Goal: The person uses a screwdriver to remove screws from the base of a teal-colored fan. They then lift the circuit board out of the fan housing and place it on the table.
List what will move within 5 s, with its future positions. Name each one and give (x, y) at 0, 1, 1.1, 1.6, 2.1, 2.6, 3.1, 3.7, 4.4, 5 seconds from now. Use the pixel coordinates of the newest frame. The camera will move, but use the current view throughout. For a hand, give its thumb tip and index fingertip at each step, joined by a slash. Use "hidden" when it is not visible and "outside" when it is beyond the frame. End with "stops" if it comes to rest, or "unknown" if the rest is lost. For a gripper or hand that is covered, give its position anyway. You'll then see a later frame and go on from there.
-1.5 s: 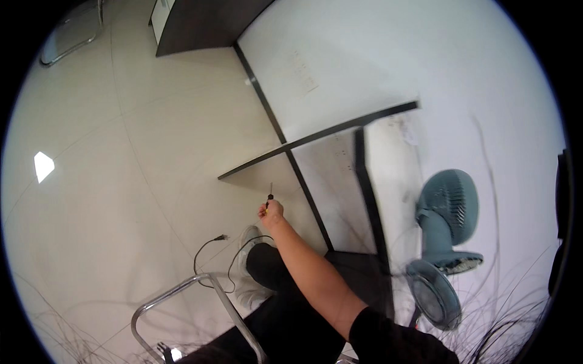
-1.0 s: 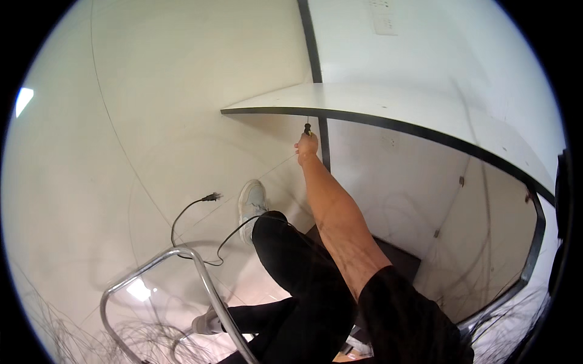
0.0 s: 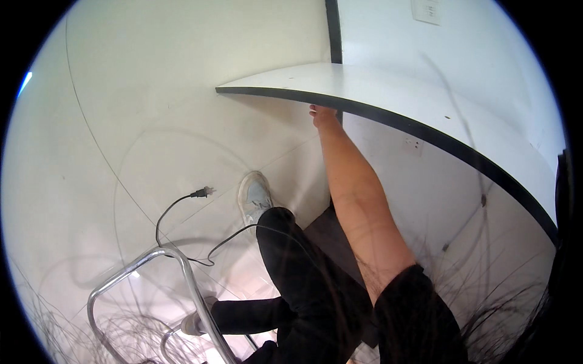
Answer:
black and yellow screwdriver: hidden (304, 237) (352, 326) outside outside outside outside outside outside outside
right hand: (324, 92)/(320, 92) (320, 240)/(299, 235) (366, 322)/(350, 327) outside outside outside outside outside outside outside

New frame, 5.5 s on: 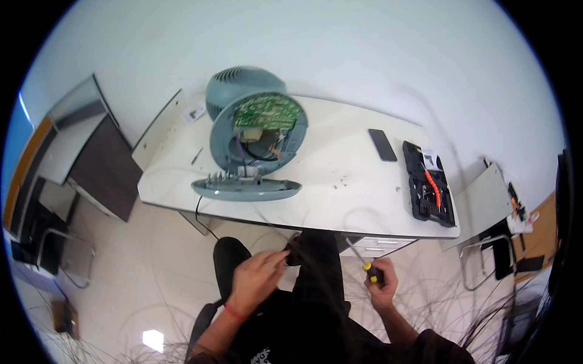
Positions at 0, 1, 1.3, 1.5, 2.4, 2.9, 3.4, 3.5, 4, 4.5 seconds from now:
black and yellow screwdriver: (366, 265) (385, 198) (383, 196) (383, 196) (373, 201) (371, 201) (369, 200) (370, 201) (360, 211) (315, 177)
left hand: (278, 262)/(280, 255) outside outside outside (238, 334)/(235, 329) (242, 325)/(241, 320) (233, 322)/(233, 318) (230, 322)/(230, 318) (222, 312)/(224, 307) (228, 133)/(230, 101)
right hand: (365, 281)/(370, 267) (383, 221)/(388, 207) (386, 216)/(391, 204) (384, 215)/(390, 204) (381, 223)/(383, 207) (380, 224)/(383, 207) (378, 224)/(382, 207) (377, 225)/(381, 208) (374, 232)/(373, 211) (324, 200)/(328, 183)

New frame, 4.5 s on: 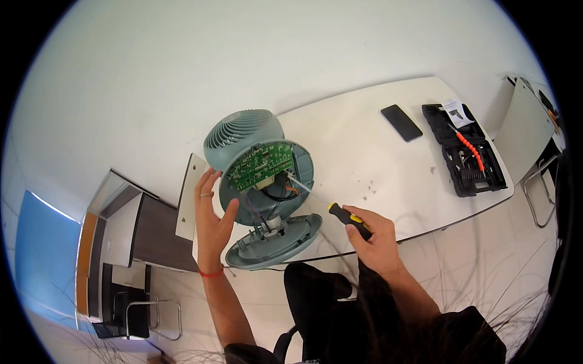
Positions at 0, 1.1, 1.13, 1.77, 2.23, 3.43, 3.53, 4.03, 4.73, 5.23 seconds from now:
black and yellow screwdriver: (332, 207) (307, 210) (307, 210) (309, 212) (308, 212) (305, 214) (305, 214) (306, 214) (301, 212) (296, 211)
left hand: (234, 201)/(219, 173) (241, 187)/(230, 163) stops
right hand: (349, 227)/(348, 207) (322, 230)/(323, 214) (322, 230)/(323, 214) (325, 231)/(326, 216) (323, 233)/(325, 217) (319, 240)/(321, 217) (320, 240)/(321, 217) (320, 241)/(321, 218) (314, 238)/(320, 219) (311, 242)/(313, 221)

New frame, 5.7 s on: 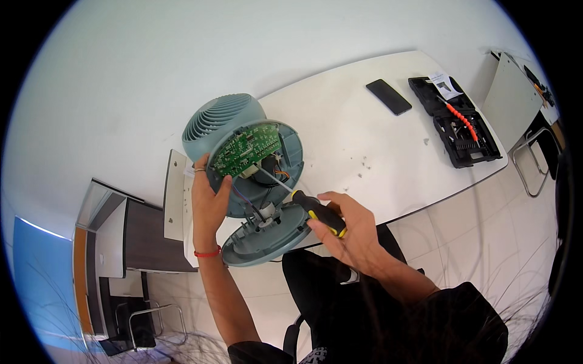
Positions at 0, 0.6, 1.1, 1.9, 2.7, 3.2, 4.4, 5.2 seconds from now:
black and yellow screwdriver: (293, 194) (295, 194) (299, 185) (296, 191) (299, 187) (299, 179) stops
left hand: (227, 176)/(211, 153) (229, 173)/(212, 151) (229, 173)/(211, 151) (230, 173)/(214, 150) (232, 171)/(214, 148) (231, 170)/(218, 154) (224, 167)/(218, 166) (223, 167)/(217, 165)
right hand: (312, 222)/(322, 201) (310, 221)/(319, 196) (322, 213)/(333, 185) (316, 221)/(329, 185) (318, 215)/(335, 182) (322, 203)/(334, 176) (324, 197)/(342, 168) (320, 205)/(333, 176)

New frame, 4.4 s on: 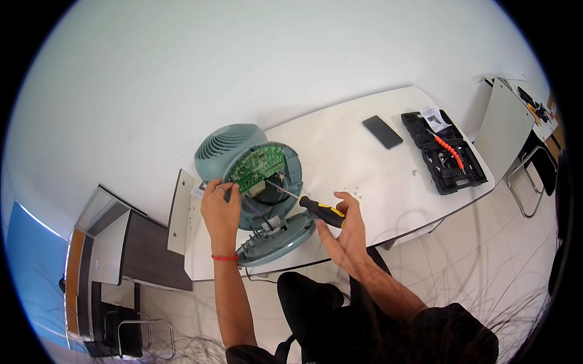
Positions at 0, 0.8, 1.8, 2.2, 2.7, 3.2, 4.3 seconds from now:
black and yellow screwdriver: (301, 199) (299, 202) (301, 203) (304, 202) (345, 203) (372, 209) (415, 202)
small metal screw: hidden hidden hidden (267, 181) (289, 177) (311, 176) hidden
left hand: (235, 187)/(229, 186) (235, 186)/(229, 185) (236, 190)/(231, 184) (229, 196)/(225, 184) (266, 197)/(264, 180) (310, 184)/(306, 167) (363, 205)/(362, 193)
right hand: (320, 215)/(336, 192) (316, 224)/(328, 200) (322, 223)/(327, 204) (326, 226)/(330, 207) (368, 224)/(375, 210) (394, 231)/(401, 216) (430, 226)/(428, 216)

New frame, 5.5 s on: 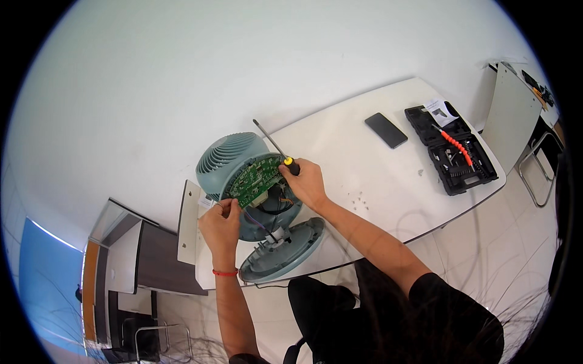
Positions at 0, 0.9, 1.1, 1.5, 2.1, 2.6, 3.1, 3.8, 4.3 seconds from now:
black and yellow screwdriver: (286, 158) (289, 157) (285, 157) (291, 155) (341, 204) (320, 207) stops
green circuit board: (255, 181) (259, 183) (261, 186) (267, 186) stops
left hand: (233, 200)/(231, 200) (240, 206)/(237, 207) (245, 209)/(243, 211) (257, 215)/(254, 215) (256, 215)/(254, 217) (251, 217)/(241, 209) (255, 215)/(246, 209) (252, 215)/(250, 219) (252, 215)/(252, 217)
right hand: (281, 167)/(288, 167) (281, 168)/(285, 167) (280, 170)/(284, 167) (284, 173)/(284, 171) (353, 219)/(358, 208) (331, 219)/(336, 209) (330, 221)/(334, 210) (330, 222)/(335, 211) (329, 226)/(334, 210)

